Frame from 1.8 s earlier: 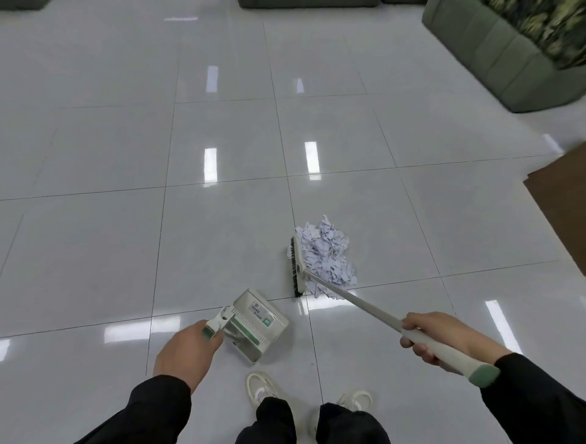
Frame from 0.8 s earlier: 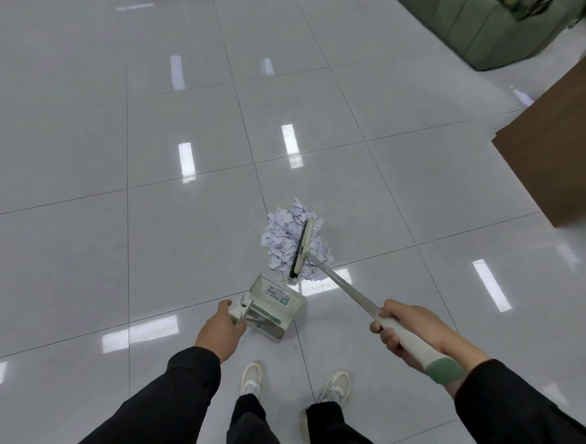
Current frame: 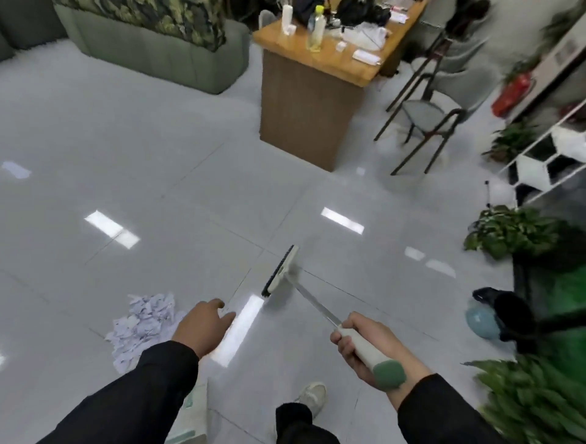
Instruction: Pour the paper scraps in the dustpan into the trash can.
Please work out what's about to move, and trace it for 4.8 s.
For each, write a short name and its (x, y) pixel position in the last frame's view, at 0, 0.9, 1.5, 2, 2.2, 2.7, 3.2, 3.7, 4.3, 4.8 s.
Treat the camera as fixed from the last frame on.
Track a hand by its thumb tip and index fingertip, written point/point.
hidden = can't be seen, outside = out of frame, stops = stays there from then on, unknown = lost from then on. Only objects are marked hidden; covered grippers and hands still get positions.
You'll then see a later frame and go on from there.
white and green broom: (322, 309) (480, 206) (542, 209) (581, 233) (584, 242) (566, 263) (545, 272) (573, 259) (541, 203) (507, 142)
trash can with black liner: (499, 316) (499, 316) (499, 316) (499, 316) (499, 316) (499, 316) (494, 314) (519, 288) (516, 255) (513, 217)
left hand: (232, 313)/(222, 306) (415, 171)/(409, 167) (505, 189)/(504, 190) (526, 214)/(525, 217) (532, 230)/(530, 233) (515, 268)/(511, 269) (503, 291)/(497, 289) (534, 263)/(529, 263) unknown
right hand: (341, 329)/(339, 328) (489, 212)/(483, 217) (554, 215)/(558, 210) outside outside outside (568, 266)/(565, 268) outside unknown

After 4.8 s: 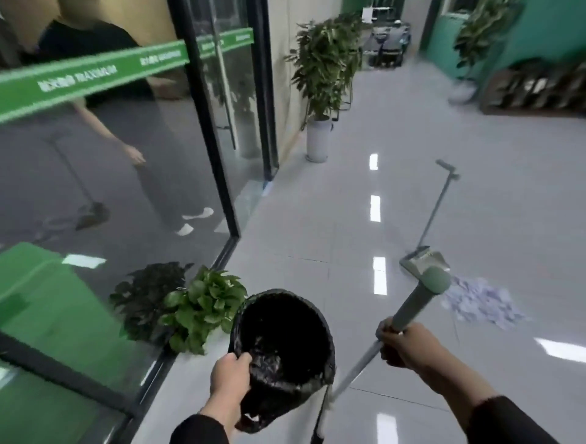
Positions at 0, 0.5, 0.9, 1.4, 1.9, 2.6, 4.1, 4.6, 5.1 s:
white and green broom: (374, 351) (533, 313) (575, 290) outside outside (557, 277) outside outside (546, 188)
long-handled dustpan: (423, 262) (423, 262) (423, 262) (423, 262) (423, 262) (423, 262) (423, 262) (423, 262) (468, 185)
trash can with black liner: (282, 352) (416, 294) (456, 273) (489, 274) (492, 299) (464, 317) (456, 314) stops
left hand: (245, 360)/(245, 371) (393, 285)/(391, 292) (435, 255)/(435, 257) (471, 251)/(469, 252) (477, 275)/(476, 274) (451, 296)/(450, 296) (511, 216)/(508, 221) (475, 165)/(481, 161) (453, 173)/(453, 174)
right hand: (381, 343)/(382, 345) (546, 290)/(540, 307) outside outside outside (559, 272)/(560, 277) outside outside (547, 180)/(547, 194)

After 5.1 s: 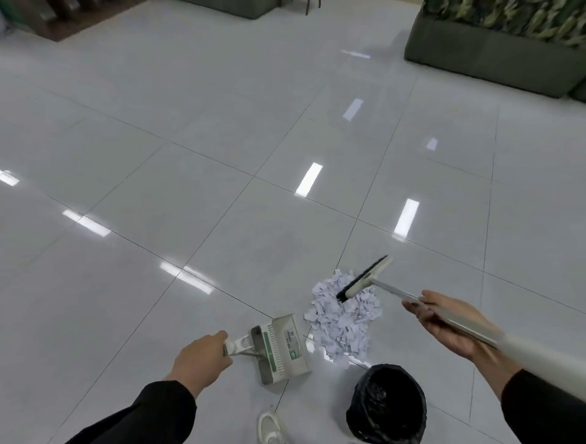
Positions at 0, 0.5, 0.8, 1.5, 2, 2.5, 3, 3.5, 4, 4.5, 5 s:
white and green broom: (419, 303) (420, 258) (426, 254) (362, 239) (336, 216) (352, 227) (338, 220) (341, 248) (283, 332) outside outside
long-handled dustpan: (279, 349) (274, 329) (281, 280) (301, 256) (320, 264) (320, 265) (320, 263) (332, 258) (349, 278) (370, 314) (393, 346)
pile of white paper scraps: (342, 316) (342, 316) (342, 316) (342, 316) (343, 207) (343, 210) (347, 205) (338, 324) stops
left hand: (231, 358)/(225, 344) (259, 266)/(246, 273) (285, 219)/(272, 224) (296, 166)/(288, 164) (329, 179)/(323, 181) (325, 177)/(319, 179) (325, 177)/(319, 179) (301, 172)/(295, 174) (276, 214)/(262, 216) (268, 258)/(254, 258) (296, 313)/(288, 311)
right hand: (416, 297)/(412, 295) (414, 279)/(422, 279) (424, 292)/(422, 293) (349, 266)/(345, 264) (317, 239)/(316, 238) (330, 244)/(328, 241) (303, 243)/(302, 241) (303, 271)/(302, 270) (236, 372)/(232, 375) outside outside

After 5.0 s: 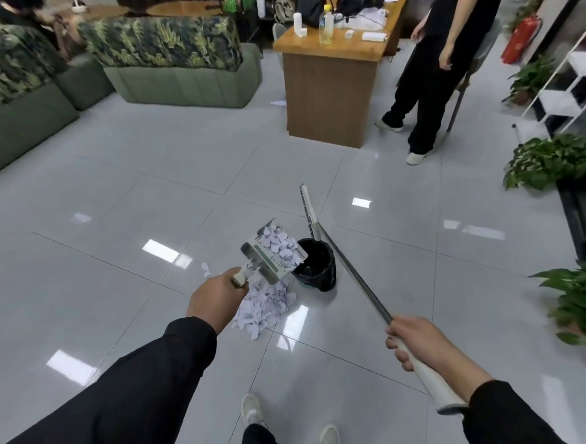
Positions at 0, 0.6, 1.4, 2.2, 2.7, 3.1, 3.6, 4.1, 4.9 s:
white and green broom: (364, 287) (368, 290) (367, 294) (363, 300) (366, 301) (324, 276) (189, 253) (147, 257) (175, 215)
long-handled dustpan: (273, 253) (295, 236) (294, 231) (294, 229) (298, 229) (255, 240) (124, 279) (83, 270) (115, 225)
left hand: (241, 279)/(239, 286) (268, 299)/(275, 284) (265, 300)/(286, 284) (264, 299)/(283, 287) (268, 297)/(283, 283) (225, 274)/(226, 260) (94, 285)/(91, 293) (56, 273)/(46, 280) (93, 219)/(85, 225)
right hand: (388, 334)/(393, 333) (386, 336)/(391, 334) (387, 346)/(390, 345) (378, 356)/(378, 357) (380, 358)/(381, 359) (338, 319)/(338, 320) (199, 280)/(201, 279) (151, 270)/(154, 270) (175, 228)/(178, 231)

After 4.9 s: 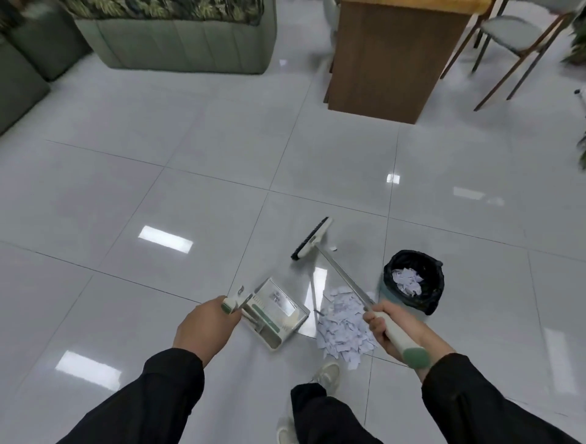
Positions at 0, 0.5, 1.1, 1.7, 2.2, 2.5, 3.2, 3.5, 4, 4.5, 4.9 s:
white and green broom: (353, 286) (347, 275) (298, 317) (300, 411) (269, 414) (260, 431) (287, 378) (238, 395) (255, 380) (304, 392) outside
long-handled dustpan: (274, 313) (272, 256) (230, 269) (243, 296) (273, 317) (274, 319) (249, 301) (245, 299) (239, 299) (254, 312) (301, 350)
pile of white paper scraps: (346, 325) (346, 325) (343, 322) (342, 322) (344, 314) (342, 308) (327, 303) (331, 304) (321, 306) (327, 309) (343, 305)
left hand: (237, 307)/(230, 321) (239, 256)/(233, 266) (217, 252)/(207, 255) (242, 275)/(232, 277) (272, 299)/(267, 300) (275, 301)/(270, 300) (239, 278)/(227, 282) (241, 278)/(231, 280) (229, 283)/(225, 287) (239, 298)/(231, 303) (263, 322)/(249, 330)
right hand: (368, 311)/(366, 311) (357, 304)/(355, 311) (289, 368)/(284, 373) outside outside outside outside/(257, 442) outside outside (294, 437)/(291, 436) outside

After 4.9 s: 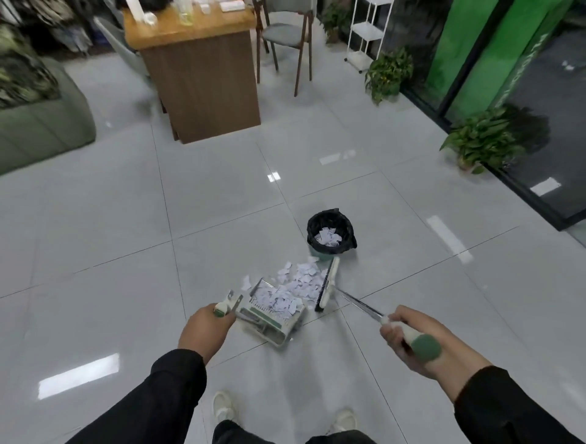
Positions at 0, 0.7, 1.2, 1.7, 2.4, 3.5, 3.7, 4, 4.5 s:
white and green broom: (368, 308) (406, 254) (424, 229) (460, 237) (460, 249) (368, 313) (355, 322) (339, 332) (351, 334)
long-handled dustpan: (270, 313) (334, 205) (359, 178) (398, 174) (387, 177) (274, 350) (278, 332) (286, 327) (282, 330)
pile of white paper scraps: (291, 287) (343, 199) (372, 187) (305, 285) (305, 285) (305, 285) (291, 284) (281, 287) (268, 295)
left hand: (230, 316)/(222, 329) (293, 211)/(287, 222) (350, 223)/(353, 220) (399, 242)/(409, 230) (388, 255)/(391, 230) (239, 365)/(239, 374) (254, 348)/(253, 360) (268, 324)/(267, 331) (261, 330)/(260, 340)
right hand: (386, 323)/(388, 324) (415, 249)/(422, 251) (428, 230)/(429, 232) (460, 239)/(462, 240) (464, 259)/(462, 256) (386, 347)/(384, 344) (375, 359)/(373, 357) (363, 366)/(360, 365) (392, 368)/(389, 371)

